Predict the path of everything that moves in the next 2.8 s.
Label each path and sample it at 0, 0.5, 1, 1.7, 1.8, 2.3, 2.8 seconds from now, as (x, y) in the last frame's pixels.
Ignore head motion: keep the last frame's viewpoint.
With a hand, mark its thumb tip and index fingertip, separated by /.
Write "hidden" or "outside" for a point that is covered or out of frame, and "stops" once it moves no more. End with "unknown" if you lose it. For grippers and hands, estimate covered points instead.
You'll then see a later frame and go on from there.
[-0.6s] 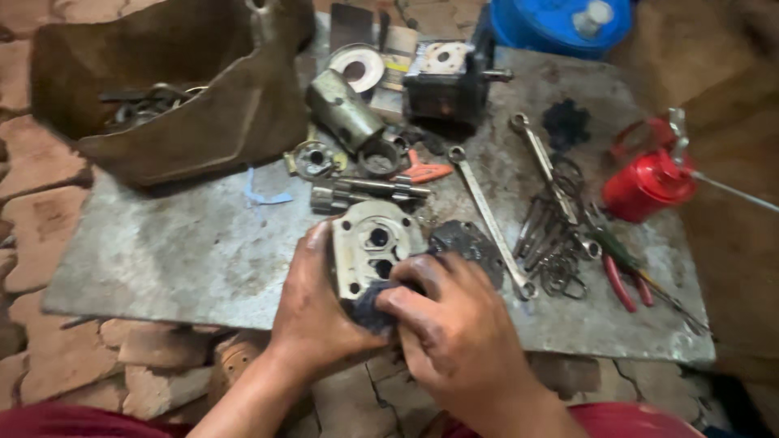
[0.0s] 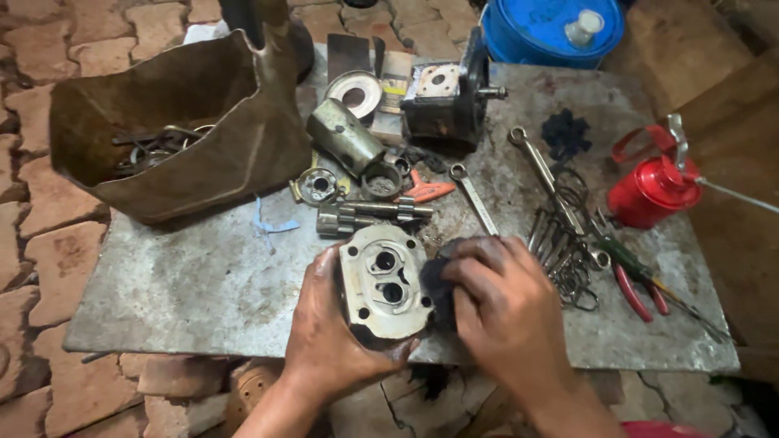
silver gear pump housing: (383, 282) (382, 277) (217, 270) (195, 261) stops
dark cleaning rag: (438, 285) (454, 272) (495, 244) (488, 241) (488, 242) (504, 248) (483, 254)
short steel gear shaft: (340, 220) (340, 220) (340, 220) (340, 220) (349, 223) (335, 213) (268, 261)
left hand: (412, 342)/(339, 243) (406, 327)/(336, 237) (270, 313)/(170, 251) (341, 256)/(332, 198) (338, 249)/(335, 205) (340, 241)/(324, 204) (232, 238)/(273, 234)
right hand: (453, 292)/(443, 277) (479, 274)/(470, 257) (525, 248)/(516, 234) (522, 246)/(511, 229) (521, 245)/(510, 228) (536, 249)/(524, 235) (511, 244)/(489, 230)

